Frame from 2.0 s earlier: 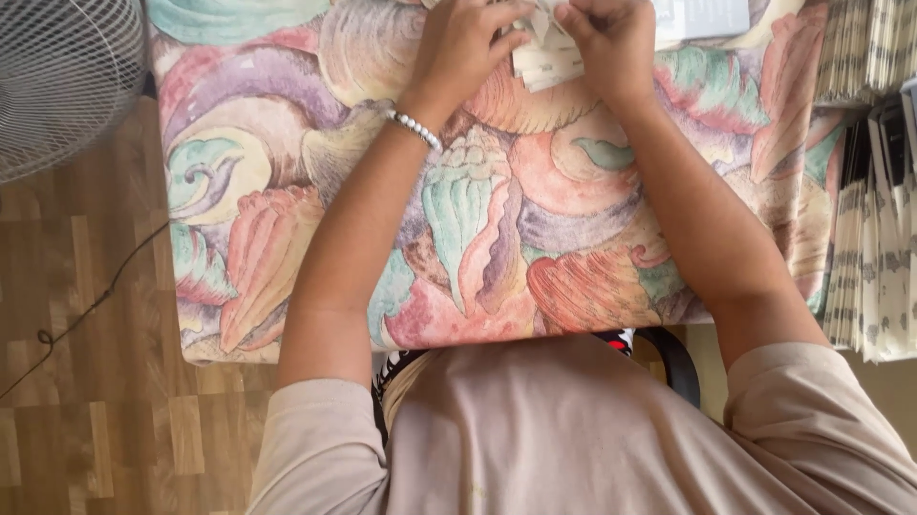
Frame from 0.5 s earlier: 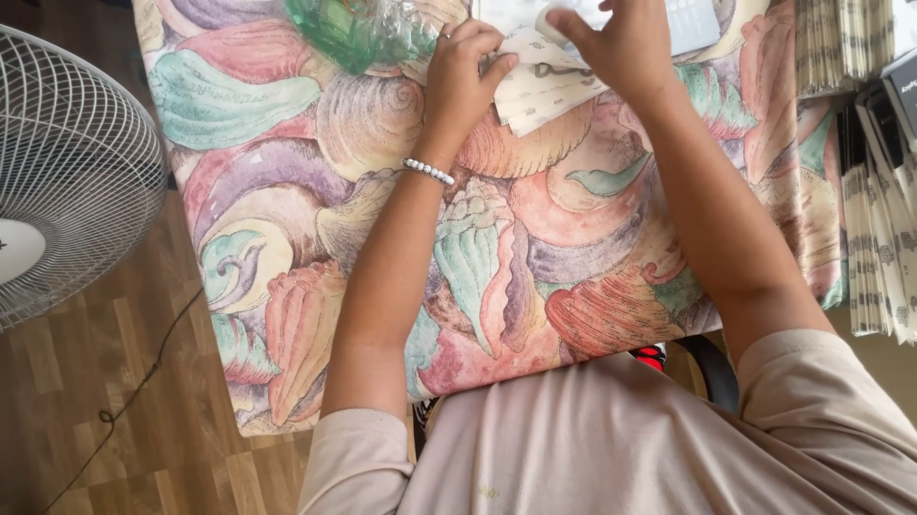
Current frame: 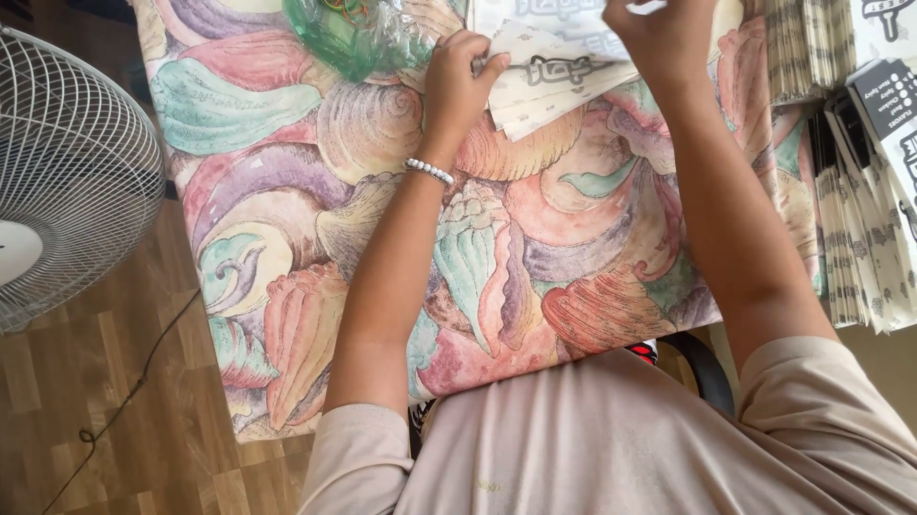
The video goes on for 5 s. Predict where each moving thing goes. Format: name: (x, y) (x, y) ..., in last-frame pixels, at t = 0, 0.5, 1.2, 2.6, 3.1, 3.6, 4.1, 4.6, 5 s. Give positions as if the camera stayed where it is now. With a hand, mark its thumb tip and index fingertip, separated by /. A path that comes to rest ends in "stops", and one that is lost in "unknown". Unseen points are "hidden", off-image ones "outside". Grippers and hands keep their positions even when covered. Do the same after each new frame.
printed shawarma paper wrapper: (573, 24) outside (544, 109) (536, 138) (535, 121) (526, 121) (561, 215) (547, 255) (543, 257)
left hand: (507, 55)/(482, 72) (492, 1)/(489, 7) (454, 137)/(407, 102) (454, 137)/(453, 135) (458, 146)/(459, 131) (462, 152)/(464, 133) (495, 259)/(501, 246) (461, 194)/(469, 184) (463, 192)/(469, 184)
right hand: (613, 3)/outside (575, 26)/(571, 27) (623, 82)/(633, 71) unknown

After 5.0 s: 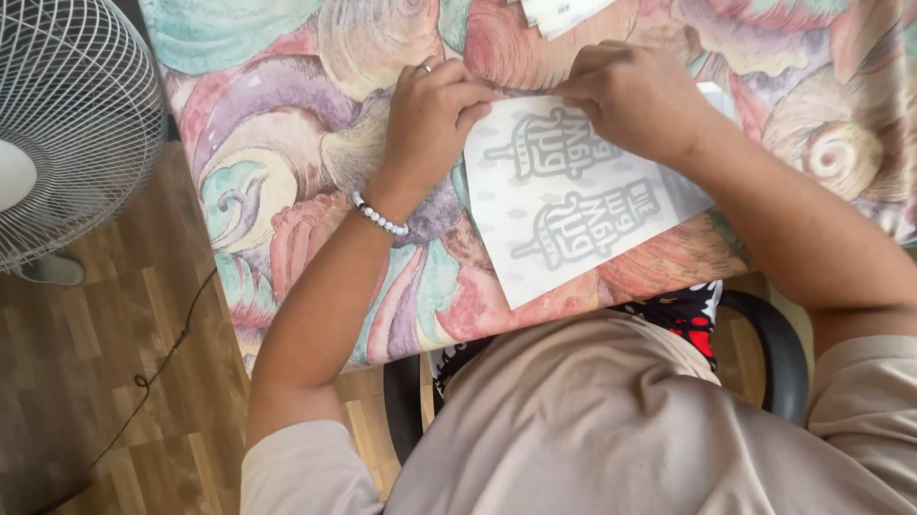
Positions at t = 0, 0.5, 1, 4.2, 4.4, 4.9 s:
left hand: (492, 107)/(498, 96) (485, 101)/(492, 99) (471, 93)/(475, 104) (500, 144)/(549, 107) (498, 136)/(553, 108) (513, 155)/(562, 102)
right hand: (571, 84)/(552, 104) (577, 84)/(553, 96) (593, 87)/(563, 92) (707, 92)/(616, 95) (715, 101)/(627, 100) (728, 83)/(717, 91)

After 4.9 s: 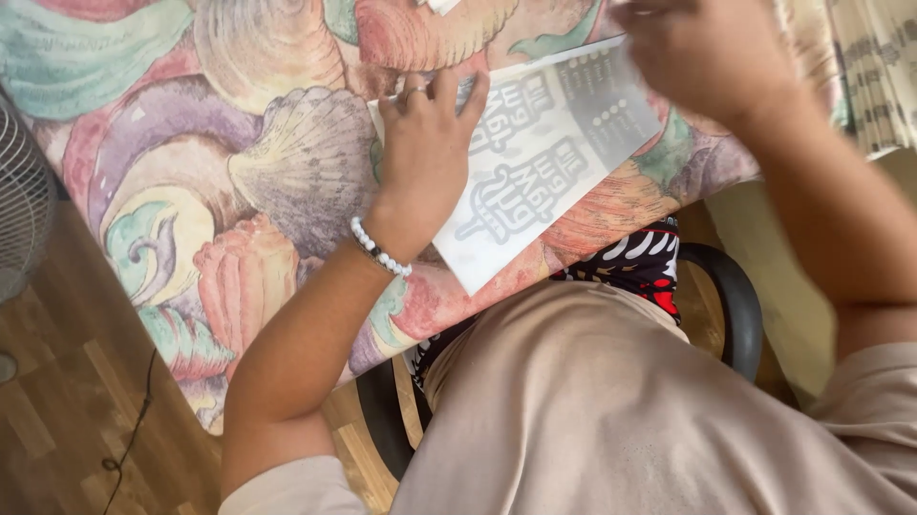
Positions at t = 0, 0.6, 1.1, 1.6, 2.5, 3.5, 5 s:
printed shawarma paper wrapper: (523, 157) (514, 156) (505, 159) (504, 168) (511, 159) (564, 24) (552, 114)
left hand: (443, 136)/(478, 72) (420, 118)/(456, 78) (424, 119)/(451, 78) (427, 128)/(459, 76) (432, 122)/(455, 79) (482, 83)/(482, 60) (429, 100)/(441, 91)
right hand: (633, 23)/(625, 33) (616, 58)/(595, 68) (534, 75)/(529, 84) (480, 95)/(475, 91) (567, 69)/(569, 84) (661, 53)/outside (526, 78)/(532, 62)

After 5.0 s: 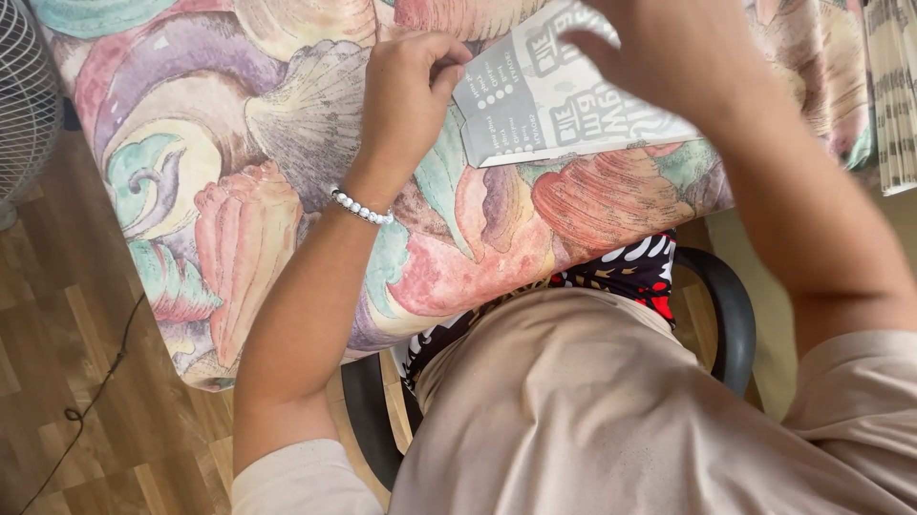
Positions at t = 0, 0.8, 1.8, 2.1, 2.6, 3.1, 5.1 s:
printed shawarma paper wrapper: (580, 97) (631, 108) (615, 108) (614, 110) (616, 109) (617, 114) (608, 109)
left hand: (460, 68)/(474, 59) (499, 169)/(507, 159) (484, 159)/(496, 158) (482, 154)/(496, 152) (479, 156)/(497, 157) (481, 158)/(499, 161) (498, 174)/(565, 144)
right hand: (561, 55)/(569, 39) (534, 200)/(530, 182) (577, 147)/(565, 149) (590, 145)/(571, 148) (621, 139)/(605, 142) (658, 133)/(641, 139) (631, 137)/(620, 145)

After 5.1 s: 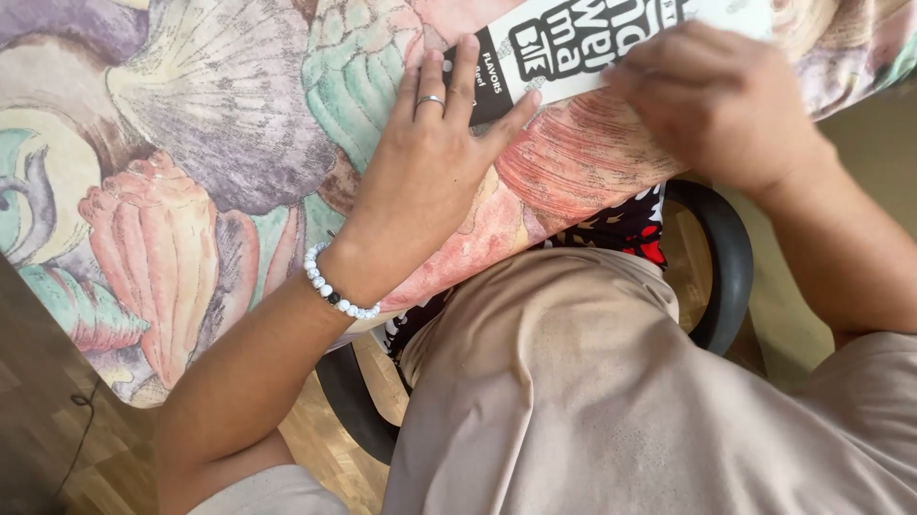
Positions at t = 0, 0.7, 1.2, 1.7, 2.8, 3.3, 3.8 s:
printed shawarma paper wrapper: (595, 36) (608, 39) (638, 11) (592, 34) (603, 22) (585, 74) (564, 68)
left hand: (461, 137)/(541, 91) (470, 112)/(488, 112) (465, 120)/(519, 89) (481, 131)/(554, 84) (470, 73)/(460, 73) (487, 75)/(472, 82) (428, 69)/(421, 52)
right hand: (624, 71)/(612, 83) (707, 47)/(685, 59) (543, 32)/(515, 15) outside outside (498, 65)/(547, 47) (762, 50)/outside

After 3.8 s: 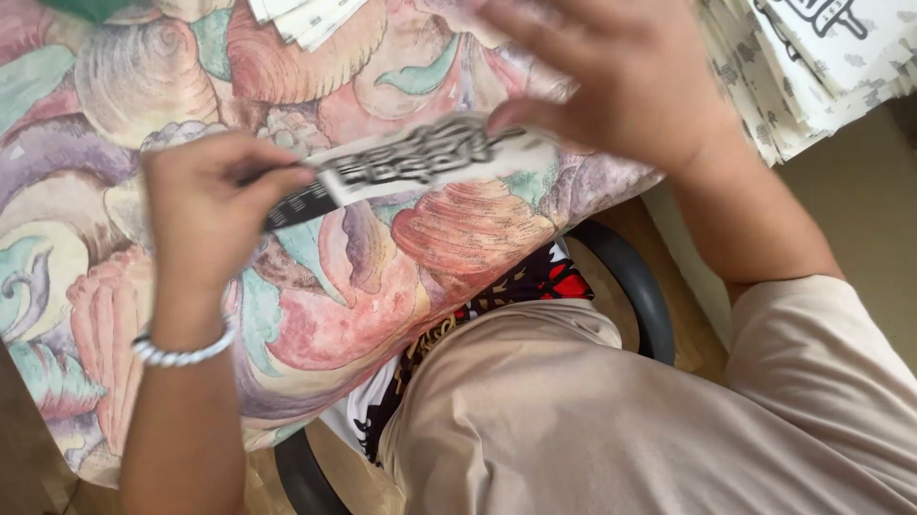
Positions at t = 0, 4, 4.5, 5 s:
left hand: (311, 164)/(302, 154) outside outside outside

